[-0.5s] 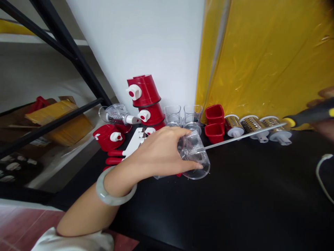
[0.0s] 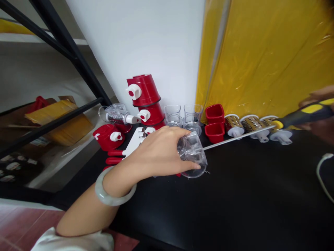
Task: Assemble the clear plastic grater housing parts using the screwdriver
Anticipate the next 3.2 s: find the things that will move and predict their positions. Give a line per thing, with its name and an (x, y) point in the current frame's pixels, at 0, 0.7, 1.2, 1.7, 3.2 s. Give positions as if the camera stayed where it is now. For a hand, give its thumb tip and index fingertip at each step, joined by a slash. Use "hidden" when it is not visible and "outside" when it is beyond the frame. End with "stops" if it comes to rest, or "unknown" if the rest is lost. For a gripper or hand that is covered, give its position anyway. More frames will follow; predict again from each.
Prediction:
black and yellow screwdriver: hidden (246, 155) (232, 164) (235, 172) (238, 180)
clear plastic grater housing: (190, 153) (183, 147) (194, 132) (193, 136) (178, 176)
left hand: (199, 166)/(191, 133) (183, 160)/(182, 135) (183, 137)/(194, 126) (182, 142)/(198, 126) (177, 193)/(178, 162)

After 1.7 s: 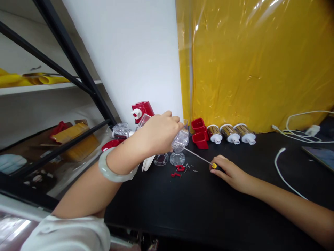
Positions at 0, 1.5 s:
black and yellow screwdriver: (214, 166) (217, 173)
clear plastic grater housing: (177, 139) (171, 170)
left hand: (170, 143)/(179, 133) (171, 182)/(170, 161)
right hand: (210, 169)/(212, 171) (220, 177)/(211, 172)

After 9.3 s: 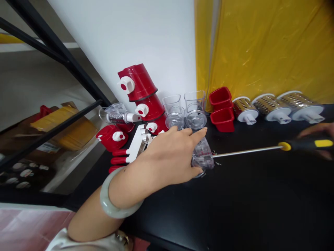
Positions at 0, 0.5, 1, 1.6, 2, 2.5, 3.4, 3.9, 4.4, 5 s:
black and yellow screwdriver: hidden (271, 152) (267, 140) (266, 137) (265, 141) (272, 135) (271, 136) (273, 138) (282, 136) (276, 140)
clear plastic grater housing: (199, 155) (190, 150) (174, 133) (176, 132) (172, 126) (180, 123) (180, 122) (180, 122) (180, 122) (179, 119)
left hand: (199, 166)/(204, 128) (184, 160)/(186, 141) (200, 151)/(203, 150) (197, 146)/(204, 141) (178, 138)/(196, 122) (184, 134)/(196, 111) (187, 136)/(197, 114) (187, 136)/(198, 115) (186, 135)/(198, 115) (187, 131)/(199, 110)

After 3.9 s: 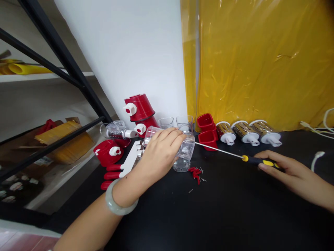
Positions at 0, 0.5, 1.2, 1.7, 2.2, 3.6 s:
black and yellow screwdriver: (245, 158) (250, 157) (248, 160) (247, 159) hidden (240, 166)
clear plastic grater housing: (172, 142) (171, 142) (171, 140) (168, 137) (168, 137) (174, 154)
left hand: (177, 154)/(185, 138) (177, 153)/(185, 138) (177, 149)/(186, 134) (174, 147)/(185, 133) (174, 144)/(184, 133) (187, 170)/(199, 165)
right hand: (257, 165)/(254, 162) (269, 156)/(265, 155) (273, 145)/(258, 153) (274, 148)/(253, 155) unknown

